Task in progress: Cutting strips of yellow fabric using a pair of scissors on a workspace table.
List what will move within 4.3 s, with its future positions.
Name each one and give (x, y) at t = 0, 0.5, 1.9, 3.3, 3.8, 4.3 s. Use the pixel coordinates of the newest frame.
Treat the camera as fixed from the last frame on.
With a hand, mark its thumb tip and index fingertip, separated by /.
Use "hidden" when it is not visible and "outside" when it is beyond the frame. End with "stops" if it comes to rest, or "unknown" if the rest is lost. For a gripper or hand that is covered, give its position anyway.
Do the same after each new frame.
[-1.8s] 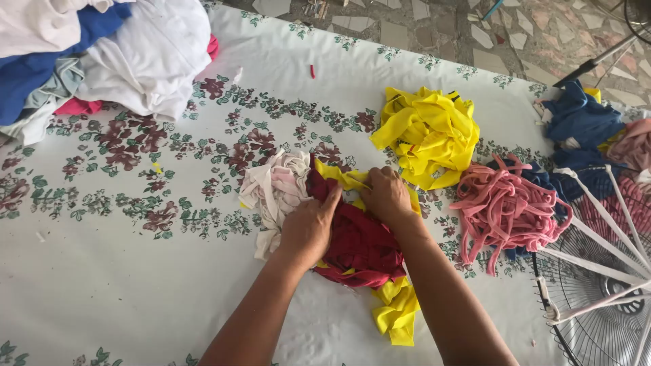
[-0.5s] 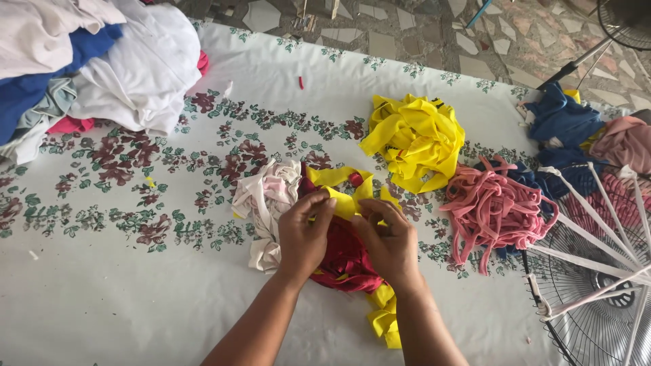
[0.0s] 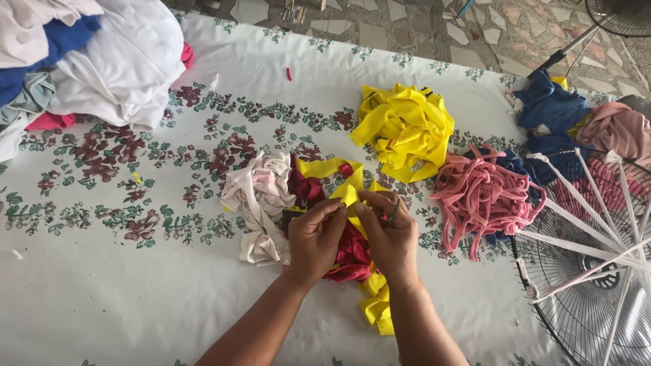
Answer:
long yellow fabric strip: (350, 197) (349, 198) (356, 207) (346, 205) (347, 197) (342, 213)
small dark metal snipping tool: (393, 215) (391, 210) (406, 206) (379, 234) (368, 236) hidden
left hand: (343, 211)/(346, 204) (348, 212)/(350, 204) (351, 214)/(352, 207) (340, 209)/(344, 206) (340, 209)/(340, 206) (328, 197)/(328, 192)
right hand: (357, 205)/(359, 193) (358, 204)/(354, 201) (364, 203)/(363, 202) (350, 212)/(348, 211) (347, 210)/(345, 208) (353, 218)/(354, 202)

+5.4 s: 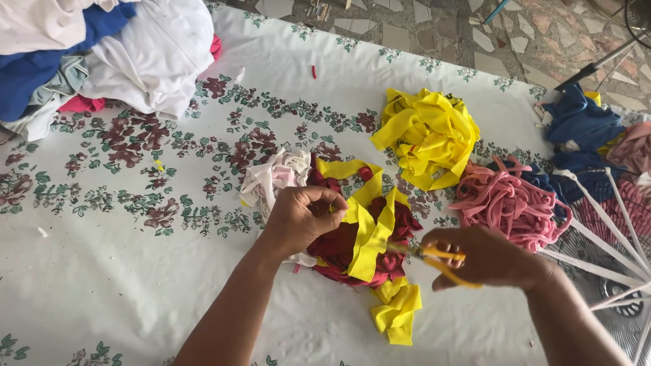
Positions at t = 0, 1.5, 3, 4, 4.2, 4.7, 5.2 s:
yellow-handled scissors: (419, 252) (396, 228) (417, 205) (397, 189) (399, 195) (399, 203) (398, 202)
long yellow fabric strip: (363, 217) (368, 222) (364, 218) (365, 225) (364, 223) (362, 230) (363, 224)
left hand: (339, 217)/(343, 210) (350, 231)/(368, 204) (337, 201)/(340, 176) (351, 205)/(352, 200) (348, 205)/(352, 202) (354, 207)/(359, 208) (359, 205)/(367, 208)
right hand: (438, 291)/(425, 250) (411, 262)/(392, 222) (437, 243)/(427, 205) (361, 210)/(372, 190) (365, 211)/(379, 192) (365, 216)/(378, 194) (365, 212)/(380, 198)

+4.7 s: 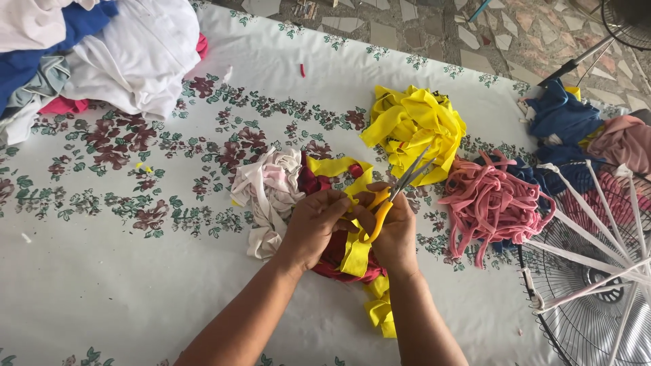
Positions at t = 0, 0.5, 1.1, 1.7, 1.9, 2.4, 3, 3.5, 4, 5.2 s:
yellow-handled scissors: (392, 196) (390, 195) (393, 196) (391, 197) (389, 196) (377, 196) (380, 197) (374, 195) (335, 144) (388, 149)
long yellow fabric strip: (356, 224) (357, 218) (355, 220) (354, 223) (353, 224) (350, 224) (351, 227) (354, 233) (342, 200) (352, 203)
left hand: (348, 201)/(353, 202) (353, 199)/(360, 202) (346, 198)/(349, 199) (354, 215)/(354, 212) (349, 215)/(348, 208) (350, 207)/(351, 203) (341, 203)/(344, 199) (348, 212)/(347, 214) (271, 161)/(272, 165) (333, 191)/(319, 189)
right hand: (359, 210)/(371, 188) (358, 205)/(373, 191) (357, 205)/(375, 188) (357, 211)/(371, 193) (354, 212)/(367, 197) (356, 207)/(364, 198) (346, 216)/(359, 198) (352, 210)/(363, 198) (324, 160)/(336, 148) (355, 179)/(362, 158)

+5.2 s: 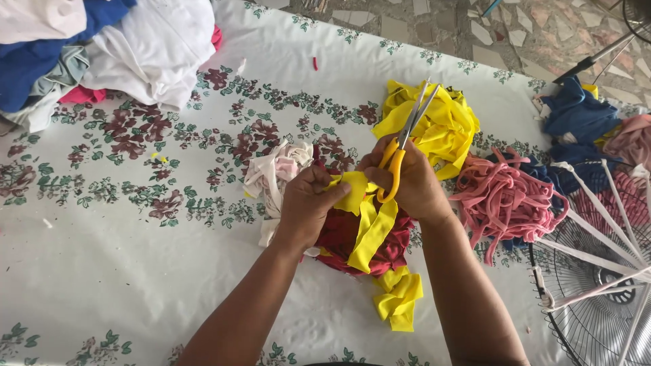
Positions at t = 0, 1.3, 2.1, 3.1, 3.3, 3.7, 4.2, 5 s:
yellow-handled scissors: (401, 144) (404, 189) (422, 194) (426, 190) (426, 197) (399, 228) (386, 231) (422, 175)
long yellow fabric strip: (362, 198) (354, 186) (366, 201) (367, 204) (366, 204) (359, 204) (357, 202) (366, 203)
left hand: (343, 186)/(329, 184) (354, 191)/(342, 198) (369, 209)/(352, 204) (362, 201)/(348, 205) (363, 201)/(348, 203) (359, 187)/(342, 191) (359, 190)/(341, 194) (356, 202)/(336, 200)
right hand: (366, 174)/(373, 153) (363, 190)/(379, 172) (378, 191)/(393, 174) (374, 195)/(393, 172) (373, 194)/(399, 166) (366, 199)/(406, 170) (371, 198)/(388, 176) (382, 200)/(388, 172)

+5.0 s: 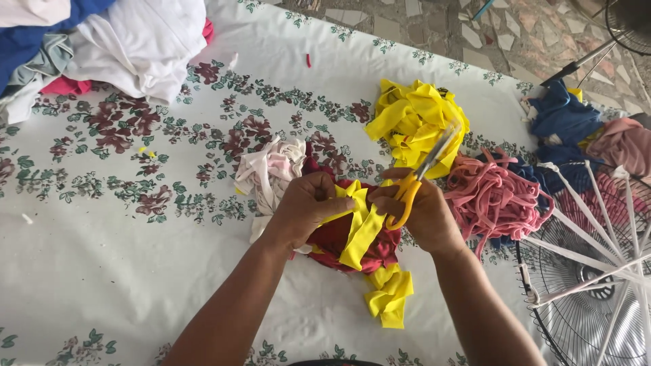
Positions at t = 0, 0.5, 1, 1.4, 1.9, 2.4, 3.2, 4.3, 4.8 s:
yellow-handled scissors: (416, 178) (393, 181) (412, 218) (397, 214) (396, 215) (396, 217) (395, 184) stops
left hand: (349, 205)/(329, 202) (353, 209)/(337, 207) (354, 214)/(337, 212) (357, 218)/(344, 216) (358, 218)/(343, 220) (356, 218)/(343, 219) (352, 196)/(335, 201) (350, 199)/(335, 209) (355, 213)/(337, 221)
right hand: (376, 203)/(382, 174) (366, 215)/(367, 192) (441, 259)/(416, 217) (418, 250)/(397, 208) (414, 249)/(396, 209) (414, 247)/(397, 211) (361, 211)/(368, 199) (365, 204)/(360, 203) (370, 210)/(363, 207)

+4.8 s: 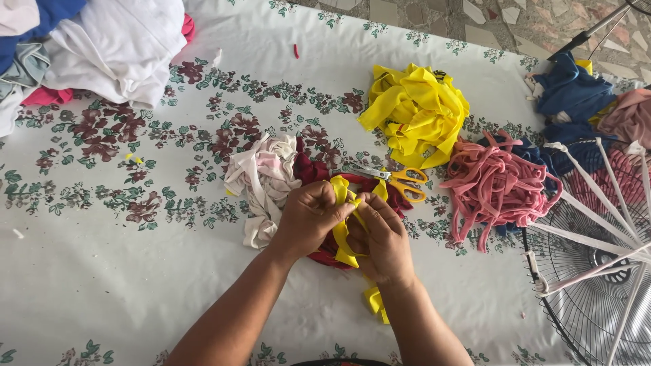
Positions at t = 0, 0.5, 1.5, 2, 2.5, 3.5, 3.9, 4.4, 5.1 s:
long yellow fabric strip: (347, 203) (357, 211) (350, 210) (349, 217) (350, 228) (347, 214) (343, 211) (349, 211) (351, 212)
left hand: (349, 208)/(330, 218) (360, 205)/(347, 203) (347, 201)/(350, 201) (350, 204)/(354, 201) (355, 210)/(359, 205) (350, 211)/(349, 211) (333, 189)/(344, 196) (343, 195)/(345, 192) (354, 202)/(355, 202)
right hand: (363, 204)/(356, 202) (371, 202)/(368, 202) (357, 208)/(359, 207) (358, 214)/(361, 212) (363, 211)/(364, 204) (362, 218)/(357, 215) (360, 223)/(351, 222) (365, 210)/(358, 207) (366, 200)/(359, 202)

